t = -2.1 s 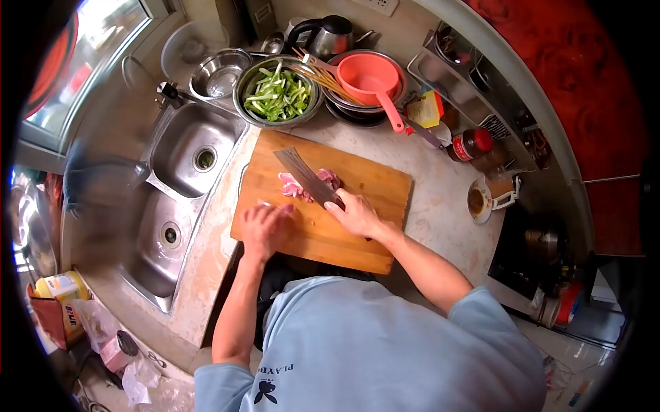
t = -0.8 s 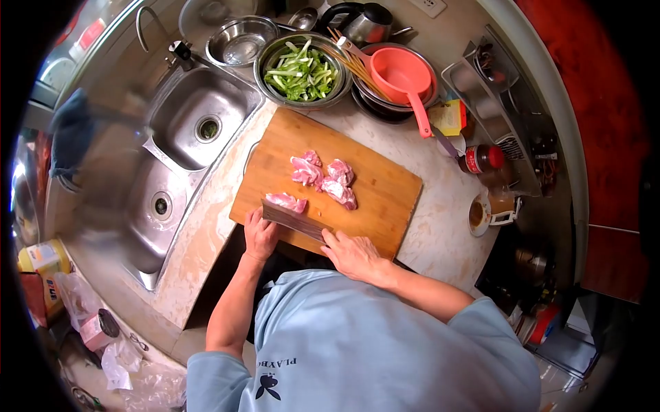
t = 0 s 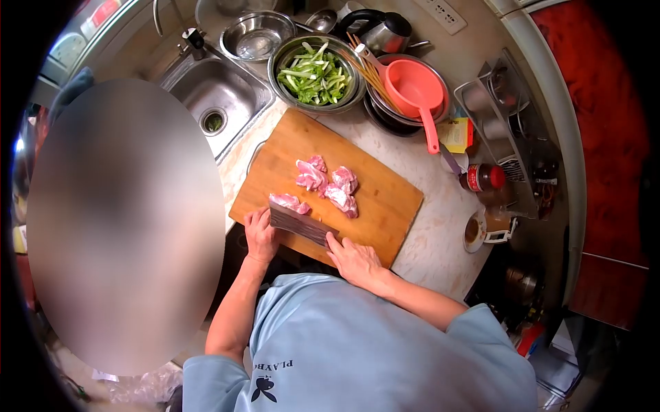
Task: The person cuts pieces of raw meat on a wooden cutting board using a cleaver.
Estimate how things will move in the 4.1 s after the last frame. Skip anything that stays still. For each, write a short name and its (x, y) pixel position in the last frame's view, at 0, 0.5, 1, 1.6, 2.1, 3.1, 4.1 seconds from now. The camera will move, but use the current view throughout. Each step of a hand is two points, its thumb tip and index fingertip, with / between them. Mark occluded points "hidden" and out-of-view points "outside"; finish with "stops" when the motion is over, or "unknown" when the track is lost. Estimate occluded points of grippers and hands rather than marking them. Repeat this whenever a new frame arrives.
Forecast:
steel cleaver: (302, 226) (295, 221) (279, 198) (273, 205) (324, 211) (393, 211) (332, 232)
pink raw meat piece: (289, 204) (288, 204) (282, 202) (288, 200) (271, 201) hidden hidden
fatty raw meat chunk: (342, 200) (342, 200) (342, 200) (342, 200) (342, 200) (342, 200) (279, 196)
left hand: (278, 224)/(278, 216) (277, 222)/(277, 214) (284, 217)/(287, 204) (282, 220)/(286, 208) (266, 200)/(262, 202) (304, 190)/(305, 186) (271, 202)/(284, 187)
right hand: (327, 253)/(327, 234) (323, 250)/(322, 229) (304, 214)/(303, 201) (301, 226)/(303, 210) (347, 231)/(350, 222) (395, 241)/(393, 249) (351, 251)/(351, 248)

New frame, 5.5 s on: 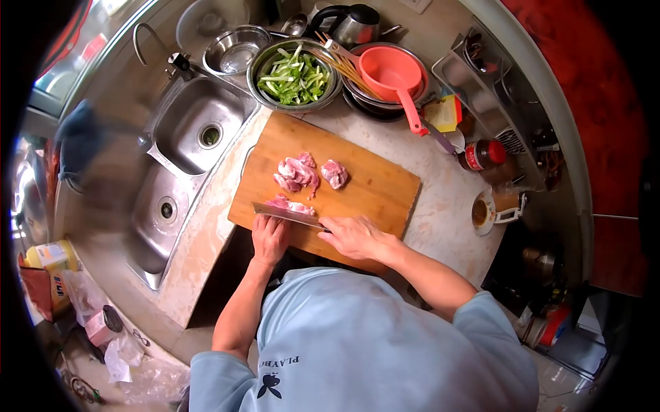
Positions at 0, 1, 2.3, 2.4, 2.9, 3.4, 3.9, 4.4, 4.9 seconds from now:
steel cleaver: (289, 215) (271, 209) (308, 205) (321, 207) (316, 180) (290, 227) (287, 221) (299, 224) (299, 221)
left hand: (285, 226)/(287, 217) (285, 228)/(286, 218) (294, 220)/(298, 201) (293, 221)/(298, 210) (280, 234)/(283, 226) (284, 232)/(285, 225) (286, 227)/(284, 217) stops
right hand: (322, 236)/(328, 227) (298, 227)/(304, 219) (334, 220)/(343, 213) (345, 224)/(354, 216) (340, 205)/(347, 203) (317, 251)/(329, 246) (315, 245)/(324, 239) (326, 246)/(335, 239) (324, 237)/(331, 229)

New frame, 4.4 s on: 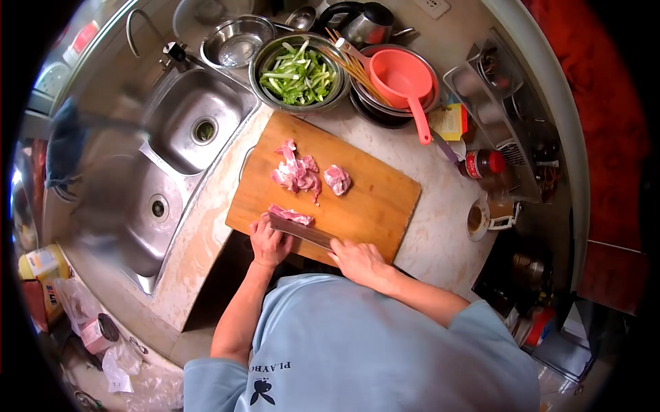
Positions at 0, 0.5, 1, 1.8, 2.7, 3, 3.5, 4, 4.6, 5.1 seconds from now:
steel cleaver: (301, 232) (301, 228) (299, 174) (290, 217) (389, 224) (330, 238) (311, 206) (293, 226) (307, 228) (295, 182)
fatty raw meat chunk: (290, 216) (290, 214) (281, 217) (291, 202) hidden hidden hidden hidden hidden hidden
round raw meat chunk: (337, 180) (337, 180) (337, 180) (337, 180) (331, 183) (285, 201) (285, 218) stops
left hand: (287, 231)/(284, 221) (285, 232)/(284, 223) (282, 238)/(286, 230) (277, 224)/(276, 218) (328, 176)/(331, 175) (269, 193)/(293, 186) (285, 229)/(276, 212) (283, 227)/(282, 219) stops
right hand: (330, 255)/(338, 248) (327, 245)/(334, 237) (321, 196)/(327, 187) (314, 235)/(320, 224) (394, 253)/(398, 257) (352, 255)/(356, 250) (331, 227)/(340, 222) (324, 247)/(335, 241) (333, 246)/(341, 239) (319, 204)/(327, 198)

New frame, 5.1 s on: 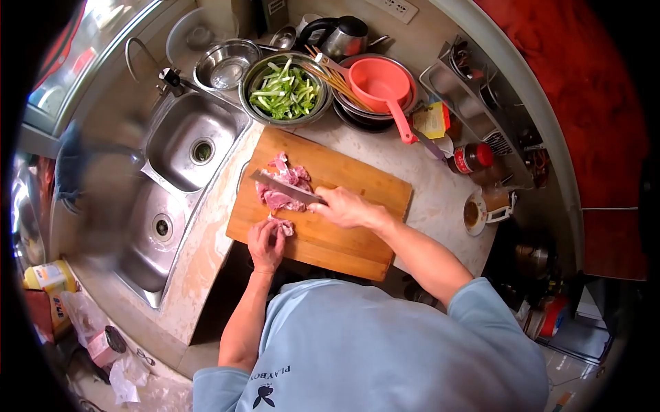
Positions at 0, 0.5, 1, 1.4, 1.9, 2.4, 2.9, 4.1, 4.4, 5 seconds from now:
steel cleaver: (287, 190) (270, 219) (280, 229) (273, 224) (275, 222) (294, 230) (288, 232) (282, 195) (284, 230) (281, 226)
round raw meat chunk: (282, 227) (282, 229) (277, 227) (279, 225) (277, 226) (276, 229) (277, 230) (274, 217) (275, 226) (266, 232)
left hand: (279, 229)/(274, 223) (279, 235)/(276, 227) (277, 239)/(274, 230) (278, 234)/(274, 226) (278, 237)/(276, 226) (275, 238)/(271, 230) (273, 238)/(270, 231) (283, 229)/(281, 215) (274, 245)/(279, 234) (261, 242)/(263, 233)
right hand: (310, 207)/(318, 202) (298, 231)/(305, 221) (311, 246)/(320, 236) (302, 241)/(310, 234) (300, 236)/(309, 230) (311, 245)/(320, 236) (312, 250)/(322, 243) (304, 213)/(313, 208) (311, 241)/(319, 231) (308, 238)/(314, 230)

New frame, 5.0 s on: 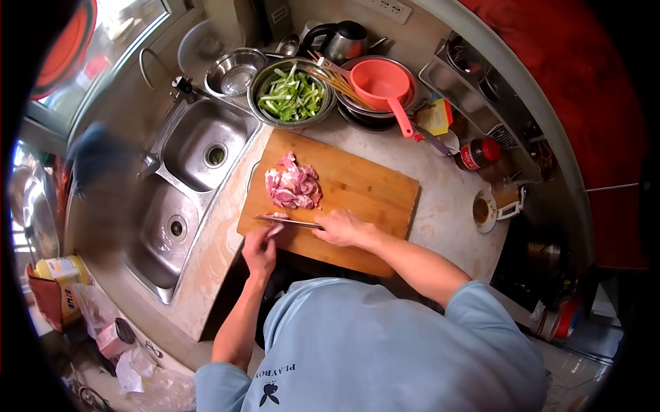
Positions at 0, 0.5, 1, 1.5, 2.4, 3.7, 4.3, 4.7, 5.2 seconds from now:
steel cleaver: (289, 221) (355, 189) (343, 224) (314, 230) (386, 224) (385, 224) (384, 222) (368, 220) (366, 223)
round raw meat chunk: (274, 228) (304, 208) (283, 225) (244, 218) (354, 213) (345, 201) (352, 212) (351, 214) (354, 217)
left hand: (270, 238)/(271, 228) (304, 213)/(302, 203) (284, 222)/(281, 220) (240, 218)/(238, 214) (349, 232)/(361, 221) (348, 194)/(351, 196) (351, 233)/(364, 218) stops
right hand: (315, 233)/(321, 226) (368, 217)/(375, 221) (356, 245)/(363, 245) (337, 248)/(343, 245) (390, 253)/(395, 245) (389, 252)/(393, 249) (389, 251)/(393, 250) (383, 246)/(385, 244) (388, 250)/(389, 247)

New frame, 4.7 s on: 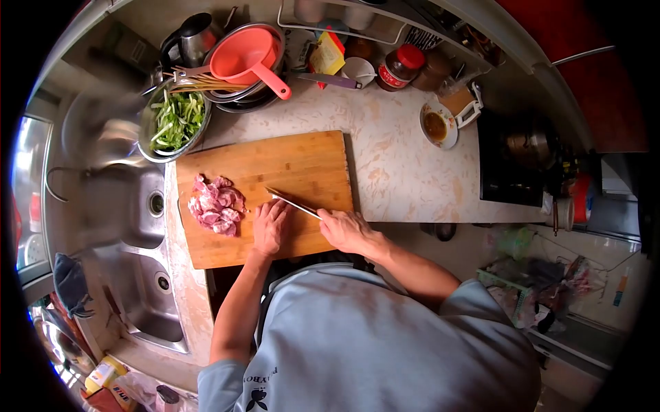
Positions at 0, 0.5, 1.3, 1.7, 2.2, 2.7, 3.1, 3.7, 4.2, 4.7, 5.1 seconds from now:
steel cleaver: (294, 203) (294, 206) (293, 208) (289, 193) (298, 207) (291, 201) (279, 203) (293, 210) (284, 207) (301, 179) (296, 213)
left hand: (287, 218)/(293, 203) (286, 219)/(291, 206) (281, 217)/(284, 207) (285, 213)/(288, 204) (283, 215)/(283, 206) (283, 215)/(286, 206) (281, 217)/(283, 209) stops
right hand: (322, 223)/(325, 218) (330, 225)/(332, 220) (327, 231)/(327, 226) (319, 213)/(321, 210) (329, 230)/(329, 224) (324, 223)/(323, 214) (314, 227)/(314, 217) (327, 233)/(325, 228) (318, 227)/(321, 221) (325, 202)/(327, 199) (328, 234)/(330, 228)

